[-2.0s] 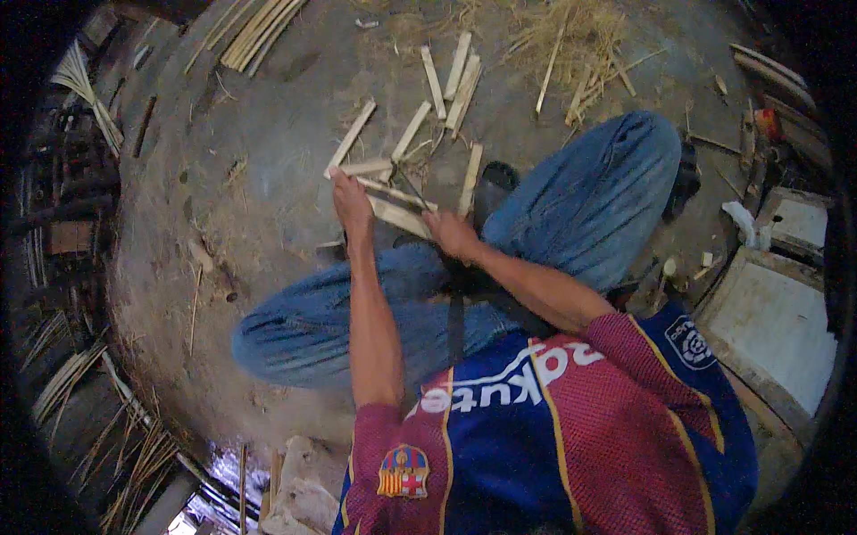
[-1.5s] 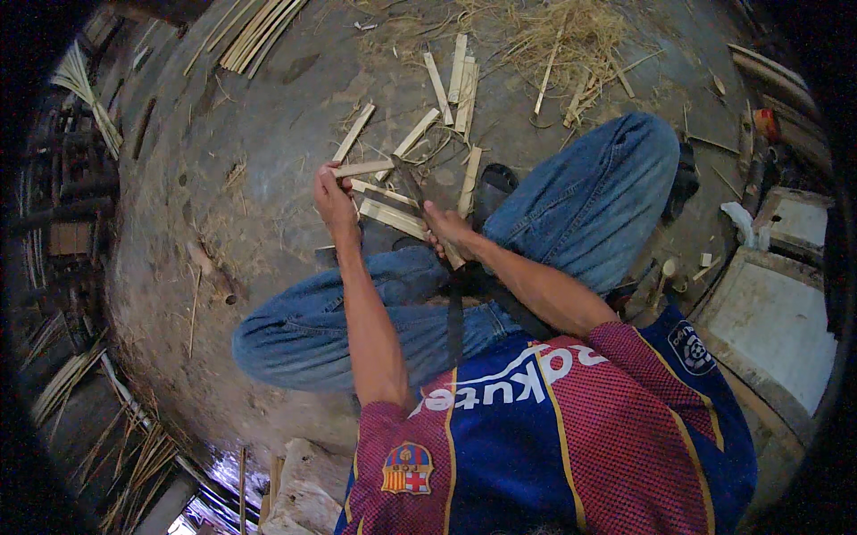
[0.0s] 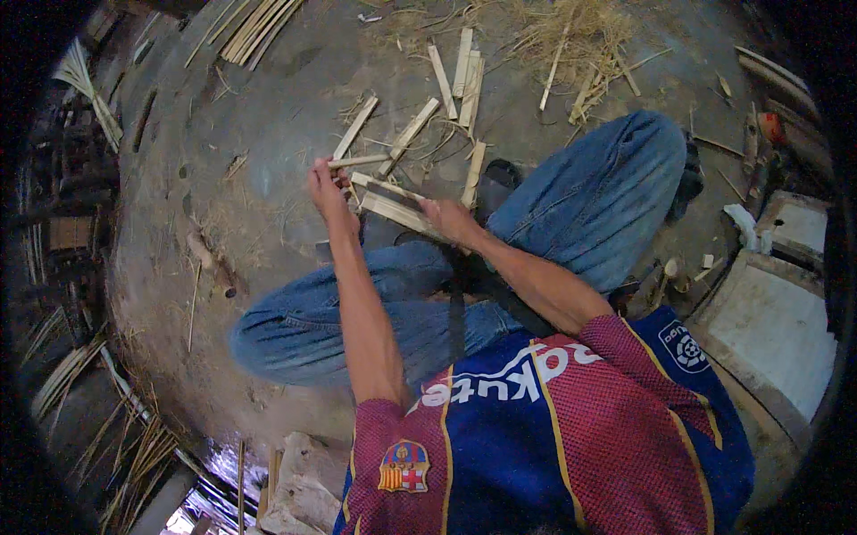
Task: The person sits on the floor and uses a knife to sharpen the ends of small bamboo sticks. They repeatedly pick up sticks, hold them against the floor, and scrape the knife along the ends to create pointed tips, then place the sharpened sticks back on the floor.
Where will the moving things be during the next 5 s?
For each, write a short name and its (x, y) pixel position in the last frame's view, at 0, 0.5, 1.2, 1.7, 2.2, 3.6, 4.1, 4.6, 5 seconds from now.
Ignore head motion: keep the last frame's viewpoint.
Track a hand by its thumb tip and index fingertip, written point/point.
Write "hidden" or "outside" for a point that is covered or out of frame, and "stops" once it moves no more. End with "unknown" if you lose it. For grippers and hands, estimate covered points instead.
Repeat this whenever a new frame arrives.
knife: (406, 185) (391, 192) (409, 176) (421, 118) (417, 123) (432, 102) (475, 107) (386, 157) (439, 156)
flat bamboo stick: (358, 160) (355, 158) (356, 157) (369, 176) (386, 155) (416, 144) (416, 133) (354, 167) (343, 185)
left hand: (318, 161)/(332, 160) (315, 162)/(332, 158) (312, 167)/(328, 160) (301, 172)/(320, 165) (403, 162)/(408, 161) (426, 168)/(435, 170) (413, 162)/(426, 170) (352, 168)/(362, 165) (281, 179)/(281, 175)
right hand: (419, 203)/(429, 213) (410, 206)/(425, 214) (417, 203)/(431, 215) (423, 165)/(442, 160) (414, 172)/(432, 175) (472, 134)/(479, 126) (486, 122)/(497, 126) (399, 199)/(416, 195) (439, 185)/(457, 183)

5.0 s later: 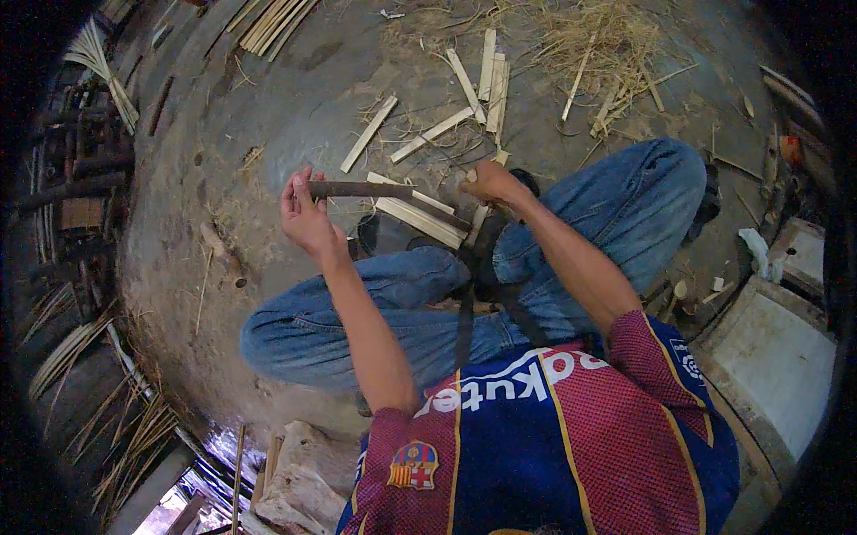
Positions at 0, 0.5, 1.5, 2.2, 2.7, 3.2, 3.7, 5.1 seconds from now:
knife: (458, 163) (446, 176) (385, 197) (424, 185) (408, 199) (430, 191) (425, 185) (401, 202)
flat bamboo stick: (360, 190) (363, 172) (371, 169) (373, 171) (375, 169) (374, 164) (375, 160) (374, 170)
left hand: (298, 180)/(298, 176) (325, 172)/(322, 167) (336, 176)/(333, 173) (335, 175)/(334, 172) (342, 171)/(343, 165) (337, 174)/(340, 168) (351, 173)/(346, 163) (347, 175)/(349, 168)
right hand: (457, 192)/(475, 192) (455, 202)/(476, 200) (407, 221)/(417, 224) (436, 210)/(447, 220) (422, 216)/(436, 224) (439, 212)/(451, 218) (438, 202)/(443, 216) (421, 216)/(435, 221)

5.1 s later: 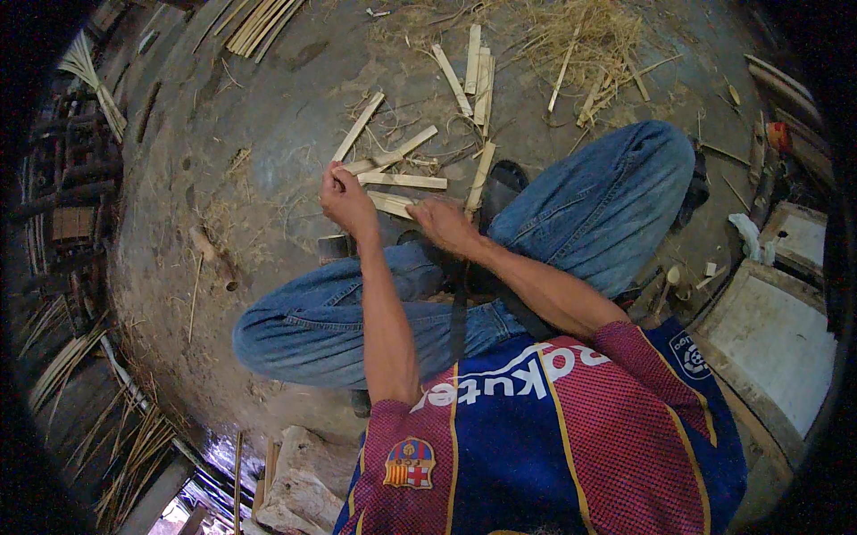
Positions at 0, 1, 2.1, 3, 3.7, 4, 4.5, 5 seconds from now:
knife: (392, 195) (416, 186) (466, 143) (417, 144) (378, 164) (439, 149) (389, 129) (436, 165)
flat bamboo stick: (364, 165) (370, 163) (402, 204) stops
flat bamboo stick: (412, 143) (412, 143) (412, 143) (389, 127) (376, 188) (361, 163) (345, 162) (352, 161)
flat bamboo stick: (358, 127) (358, 127) (358, 127) (358, 127) (358, 127) (358, 127) (362, 127) (410, 146)
left hand: (337, 169)/(340, 162) (348, 162)/(345, 155) (332, 182)/(325, 178) (455, 213)/(450, 212) (317, 178)/(318, 173) (319, 167)/(314, 158) (308, 180)/(301, 173) (316, 178)/(307, 171)
right hand: (413, 208)/(426, 214) (430, 207)/(438, 212) (454, 162)/(470, 159) (445, 164)/(451, 150) (413, 201)/(422, 180) (432, 170)/(450, 161) (400, 155)/(407, 158) (447, 188)/(462, 186)

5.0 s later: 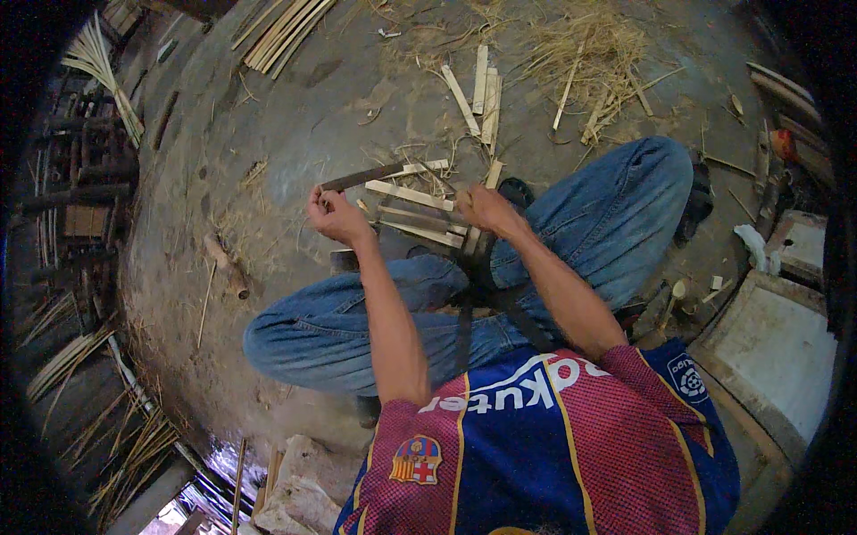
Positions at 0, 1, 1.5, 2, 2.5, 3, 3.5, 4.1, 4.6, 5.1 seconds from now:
knife: (443, 182) (432, 183) (413, 184) (426, 194) (430, 194) (426, 188) (408, 194) (418, 207) (432, 156) (451, 135)
flat bamboo stick: (362, 177) (377, 168) (378, 165) (379, 167) (380, 171) (383, 172) (378, 172) (378, 177) (385, 197) (405, 150)
left hand: (328, 193)/(320, 186) (355, 173)/(350, 168) (353, 171)/(349, 165) (353, 172)/(348, 167) (354, 171)/(350, 167) (353, 169)/(348, 179) (347, 168)/(343, 182) (348, 171)/(343, 183) (335, 180)/(332, 176) (430, 179)/(436, 183)
right hand: (454, 204)/(469, 202) (447, 202)/(458, 214) (431, 210)/(440, 216) (429, 216)/(437, 219) (443, 219)/(455, 227) (433, 216)/(440, 227) (420, 222)/(431, 229) (440, 217)/(445, 227) (432, 201)/(449, 193) (442, 180)/(454, 181)

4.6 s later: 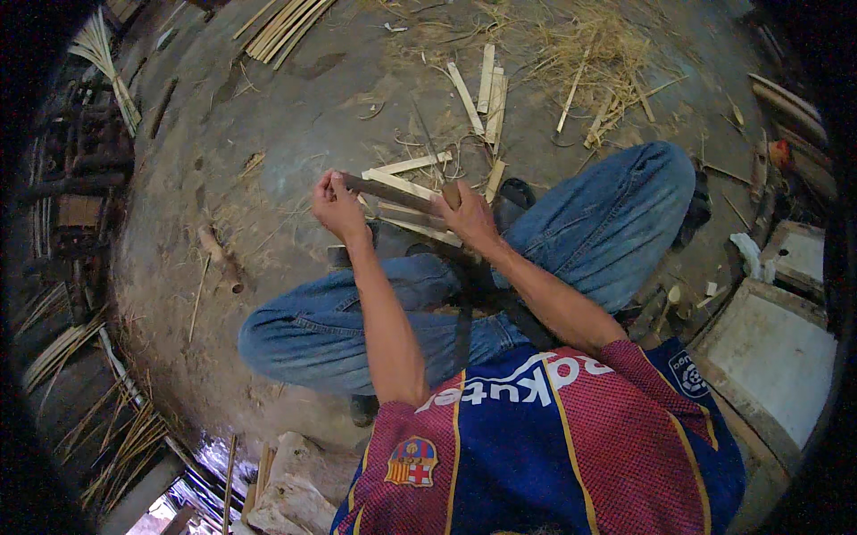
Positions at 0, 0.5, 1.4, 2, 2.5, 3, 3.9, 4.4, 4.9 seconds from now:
knife: (435, 154) (456, 133) (489, 114) (423, 159) (486, 91) (412, 173) (423, 148) (464, 79) (450, 151)
flat bamboo stick: (390, 194) (409, 146) (447, 146) (421, 148) (442, 150) (420, 146) (417, 158) (457, 160) (367, 169)
left hand: (337, 174)/(333, 170) (434, 176)/(439, 181) (452, 185)/(446, 195) (419, 175)/(428, 167) (436, 174)/(454, 160) (434, 179)/(440, 192) (426, 180)/(440, 193) (444, 191)/(461, 207) (406, 170)/(412, 158)
right hand: (435, 199)/(451, 192) (446, 179)/(457, 180) (493, 134)/(500, 125) (460, 179)/(465, 169) (482, 131)/(491, 140) (462, 184)/(463, 170) (464, 173)/(467, 162) (462, 119)/(472, 126) (434, 162)/(435, 177)

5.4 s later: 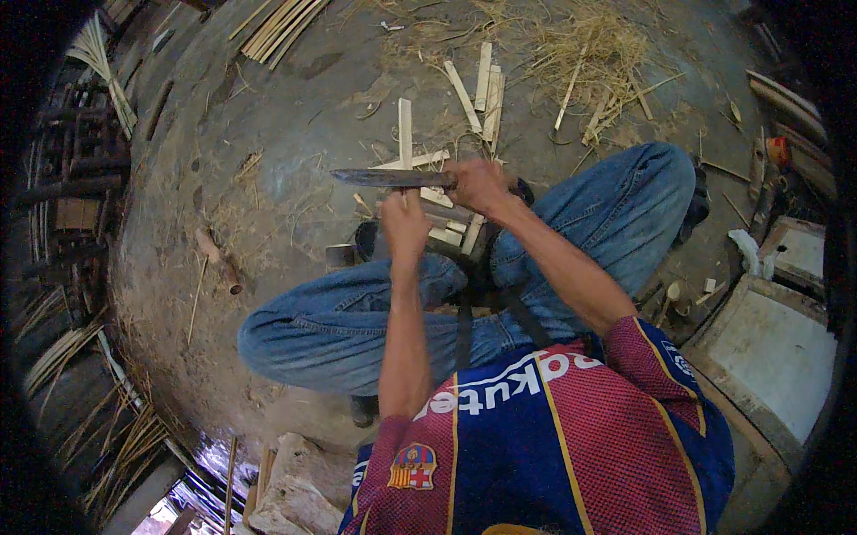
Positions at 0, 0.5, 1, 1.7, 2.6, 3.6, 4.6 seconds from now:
knife: (404, 178) (515, 95) (424, 142) (470, 115) (402, 197) (494, 97) (453, 160)
flat bamboo stick: (406, 144) (445, 167) (417, 159) (415, 151) (405, 166) (442, 153) (380, 163)
left hand: (412, 183)/(420, 191) (434, 197)/(446, 205) (414, 191)/(431, 202) (422, 187)/(425, 194) (411, 203)/(406, 206) (434, 194)/(452, 194) (357, 161)/(349, 157)
right hand: (447, 189)/(447, 174) (502, 137)/(510, 136) (456, 171)/(461, 161) (459, 143)/(469, 150) (452, 203)/(455, 190) (485, 132)/(490, 146) (449, 177)/(468, 178)

